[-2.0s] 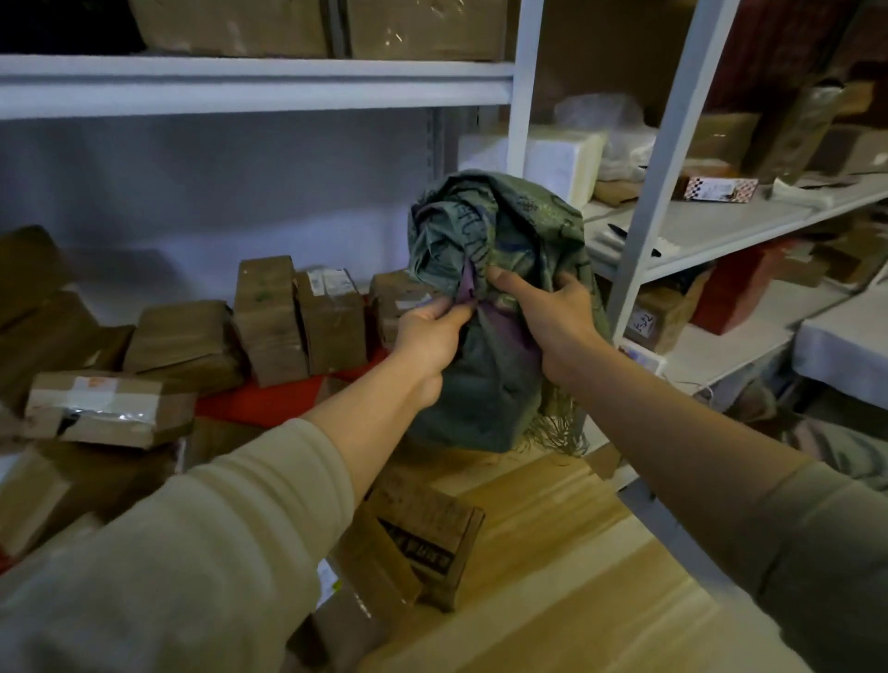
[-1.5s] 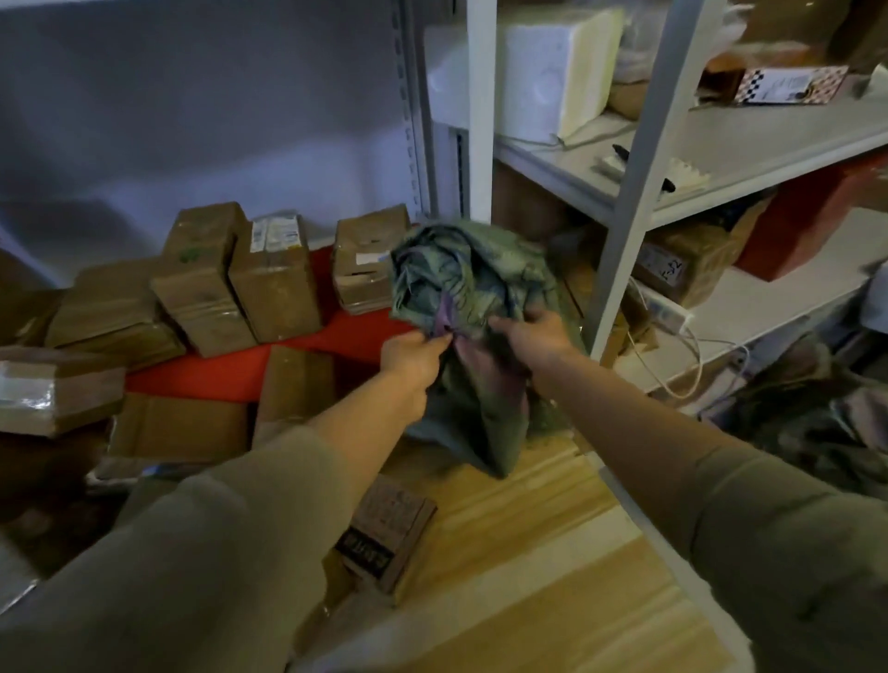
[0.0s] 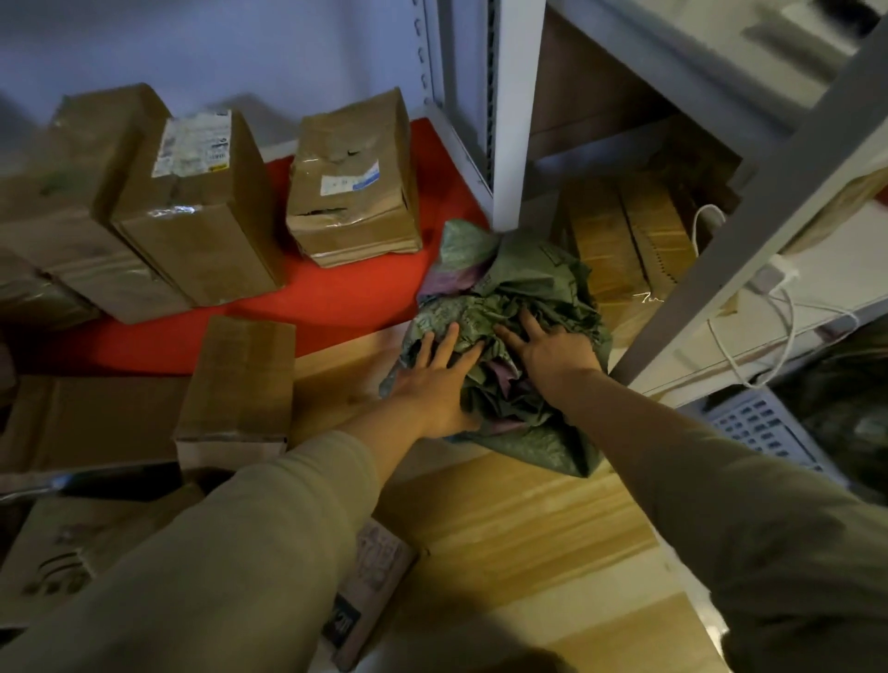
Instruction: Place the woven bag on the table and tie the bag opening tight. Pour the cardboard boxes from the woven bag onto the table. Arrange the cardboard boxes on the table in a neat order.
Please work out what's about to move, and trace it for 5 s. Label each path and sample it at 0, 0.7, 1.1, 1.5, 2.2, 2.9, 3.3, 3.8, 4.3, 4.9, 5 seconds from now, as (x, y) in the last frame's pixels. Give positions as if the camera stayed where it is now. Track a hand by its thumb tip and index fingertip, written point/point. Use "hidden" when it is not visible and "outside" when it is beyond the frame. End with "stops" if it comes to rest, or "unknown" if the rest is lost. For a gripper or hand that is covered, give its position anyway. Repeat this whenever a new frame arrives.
green woven bag: (506, 347) (510, 361) (496, 362) stops
box with white and orange tape: outside outside outside outside outside outside outside outside outside (123, 581) (137, 554)
box with black arc logo: (55, 558) (55, 558) (55, 558) (55, 558) (55, 558) (69, 618) (97, 639) stops
long taped box with side label: (142, 527) (142, 527) (142, 527) (142, 527) (241, 665) (227, 662) outside outside stops
left hand: (487, 425)/(480, 339) (428, 437)/(423, 353) (85, 513)/(98, 459) outside outside outside outside outside outside outside outside
right hand: (529, 372)/(499, 314) (515, 402)/(509, 318) (307, 500)/(286, 395) outside (201, 601)/(183, 532) outside (164, 576)/(155, 514) outside outside (191, 657)/(121, 543) (192, 624)/(151, 510)

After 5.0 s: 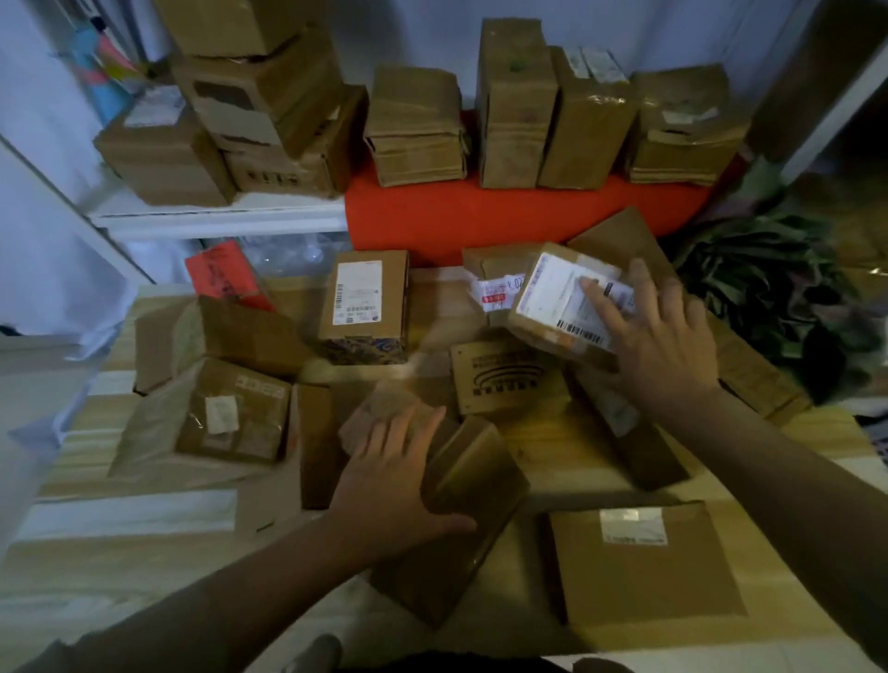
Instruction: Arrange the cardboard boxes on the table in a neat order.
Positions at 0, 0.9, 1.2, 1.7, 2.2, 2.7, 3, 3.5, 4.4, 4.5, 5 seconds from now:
flat box with yellow-marked label: (451, 525) (450, 523) (413, 526) (298, 653) (173, 672) (151, 639) (69, 624) (67, 613) (22, 614) stops
long box with white ring logo: (201, 420) (201, 420) (201, 420) (201, 420) (201, 420) (201, 420) (201, 420) (192, 430) (97, 443) (88, 436) (58, 474)
box with white and orange tape: (573, 305) (535, 418) (543, 404) (495, 463) stops
left hand: (475, 520)/(439, 398) (433, 516)/(416, 495) (386, 532)/(367, 496) (226, 672)/(245, 632) outside/(109, 665) outside/(65, 668) outside/(97, 624) (116, 642)/(107, 604) outside outside outside
right hand: (582, 369)/(597, 275) (588, 505)/(569, 451) (569, 447)/(564, 443) (511, 514)/(518, 509) (349, 562)/(357, 582) (174, 606)/(210, 572) (161, 610)/(200, 557) (181, 470)/(213, 347) (87, 426)/(145, 432) (62, 472)/(140, 402) (81, 514)/outside

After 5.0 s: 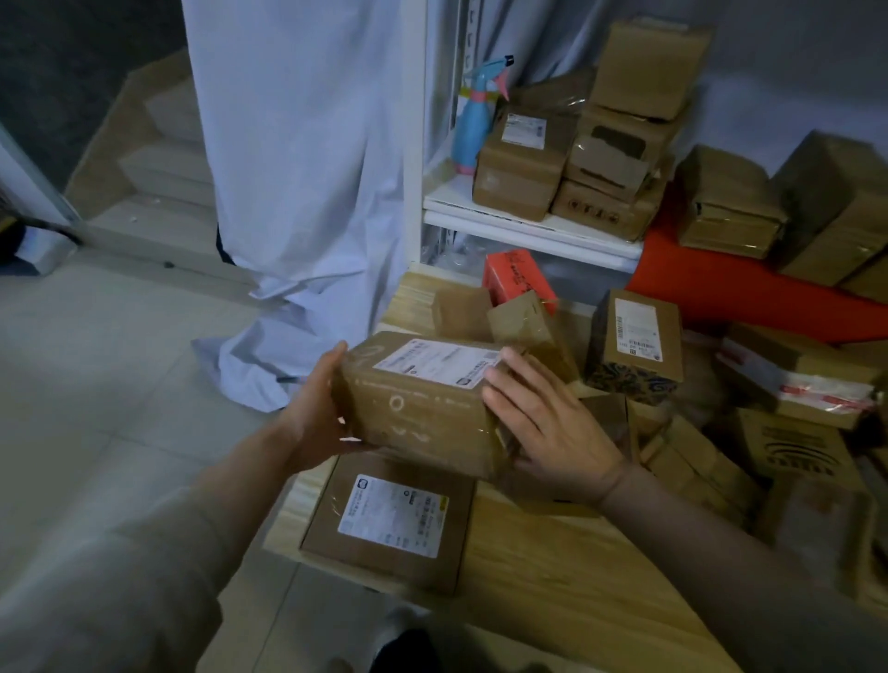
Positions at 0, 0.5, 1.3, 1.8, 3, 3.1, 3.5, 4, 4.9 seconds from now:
long box with white ring logo: (423, 402) (426, 387) (396, 398) (410, 390) stops
flat box with red-printed tape: (590, 451) (590, 451) (590, 451) (576, 452) (556, 503) (544, 512) (539, 533) stops
small tape-wrapped box: (531, 330) (531, 330) (531, 330) (531, 330) (531, 330) (531, 330) (531, 330) (540, 332) (569, 403)
left hand: (354, 349)/(381, 369) (366, 370)/(372, 373) (353, 396)/(344, 416) (467, 389)/(468, 373) (520, 448)/(518, 467) (517, 446)/(517, 462) (523, 402)/(523, 393) (561, 320)/(497, 330) (492, 382)/(508, 344)
right hand: (489, 446)/(483, 375) (474, 401)/(494, 367) (435, 458)/(442, 453) (597, 442)/(663, 445) (597, 483)/(601, 483) (588, 501)/(590, 510) (578, 434)/(590, 400) (581, 371)/(573, 356) (583, 387)/(572, 395)

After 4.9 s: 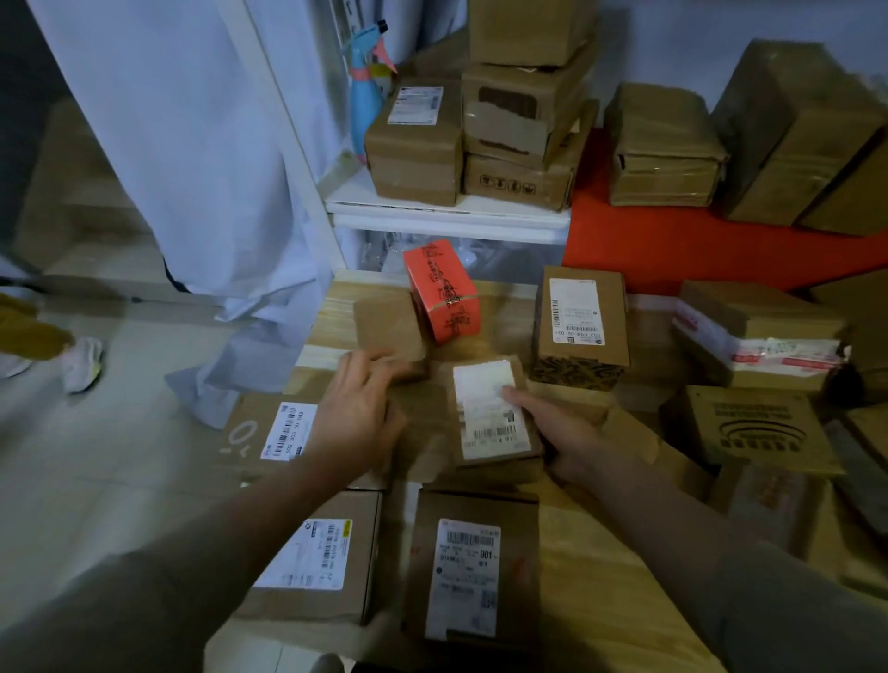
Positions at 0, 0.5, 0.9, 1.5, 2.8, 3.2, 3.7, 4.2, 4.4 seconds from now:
small tape-wrapped box: (493, 413) (477, 425) stops
small plain brown box: (390, 330) (390, 330) (388, 335) (354, 320) (367, 366) (362, 366) (353, 366) stops
red box: (441, 289) (441, 289) (441, 289) (441, 289) (426, 274) (412, 267) (398, 284) (396, 286) (398, 276)
left hand: (392, 411)/(403, 365) (369, 381)/(372, 364) (380, 355)/(359, 329) (369, 302)/(368, 331) (361, 370)/(375, 346) (354, 322)/(350, 314) (351, 257)/(364, 296) (362, 294)/(355, 295) (338, 288)/(329, 295)
right hand: (501, 397)/(496, 404) (427, 423)/(483, 365) (425, 391)/(451, 346) (370, 333)/(368, 334) (408, 311)/(456, 266) (451, 252)/(434, 274) (431, 322)/(410, 267) (420, 291)/(440, 291) (416, 279)/(435, 287)

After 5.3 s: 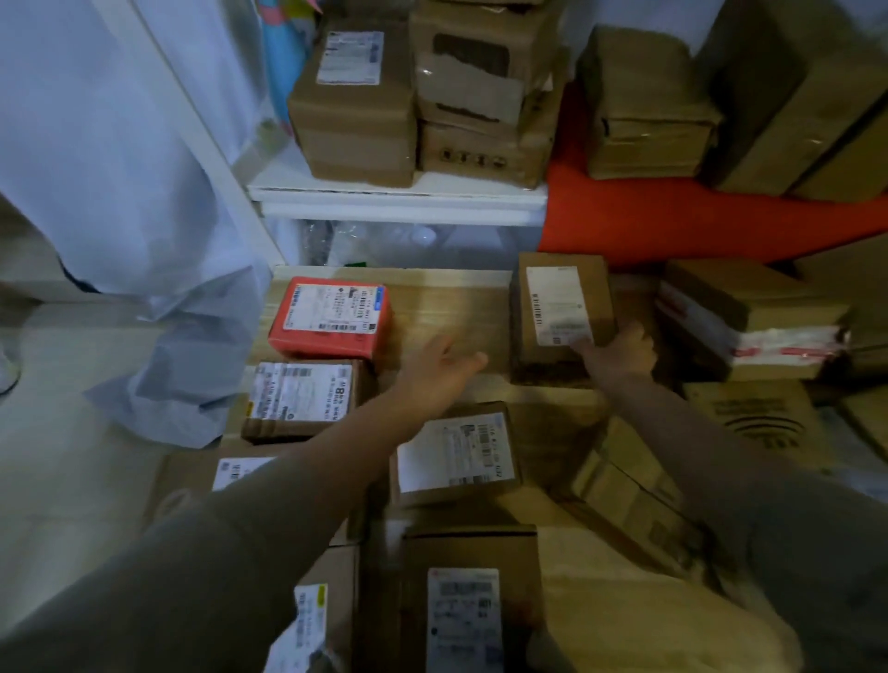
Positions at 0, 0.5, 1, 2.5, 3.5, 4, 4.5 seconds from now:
box with dark patterned side: (562, 316) (465, 323) (434, 334) stops
small worn box with barcode: (638, 497) (638, 497) (655, 515) (588, 368) (525, 338) stops
box with white and orange tape: hidden hidden (852, 654) (852, 654) (732, 573) (803, 554) (684, 502)
left hand: (483, 353)/(468, 334) (470, 361)/(463, 348) (490, 396)/(474, 387) (527, 503)/(496, 452) (606, 460)/(585, 431) (750, 517)/(695, 489) (639, 520)/(599, 497)
right hand: (569, 340)/(624, 326) (496, 361)/(507, 342) (600, 468)/(632, 367) (617, 365)/(612, 376) (685, 576)/(683, 455) (798, 480)/(760, 487) (698, 496)/(670, 478)

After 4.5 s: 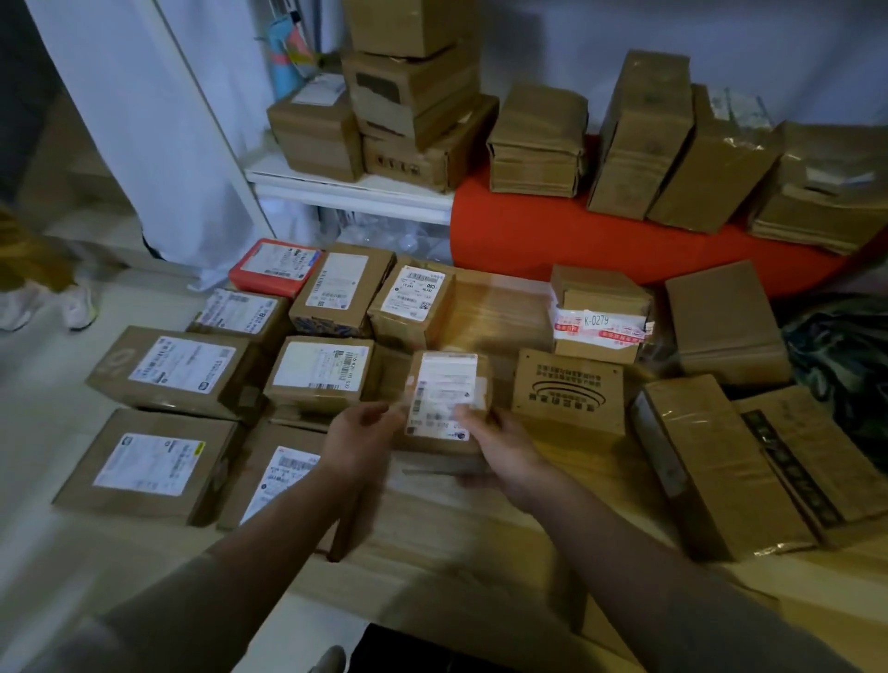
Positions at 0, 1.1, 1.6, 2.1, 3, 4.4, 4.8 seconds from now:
box with white and orange tape: (447, 408) (412, 396) stops
box with black arc logo: (568, 395) (571, 394) (559, 436) (556, 424) (494, 545) (393, 541) (393, 541)
wide flat box with folded white label: (656, 613) (656, 613) (656, 613) (656, 613) (656, 613) (644, 606) (607, 574)
left hand: (404, 409)/(396, 401) (544, 392)/(539, 388) (513, 378)/(519, 415) (491, 433)/(496, 399) (533, 597)/(461, 452) (610, 587)/(570, 551) (568, 559)/(496, 542)
right hand: (456, 404)/(464, 405) (604, 421)/(611, 412) (628, 393)/(614, 421) (625, 419)/(611, 416) (509, 494)/(504, 465) (695, 610)/(714, 629) (653, 587)/(649, 569)

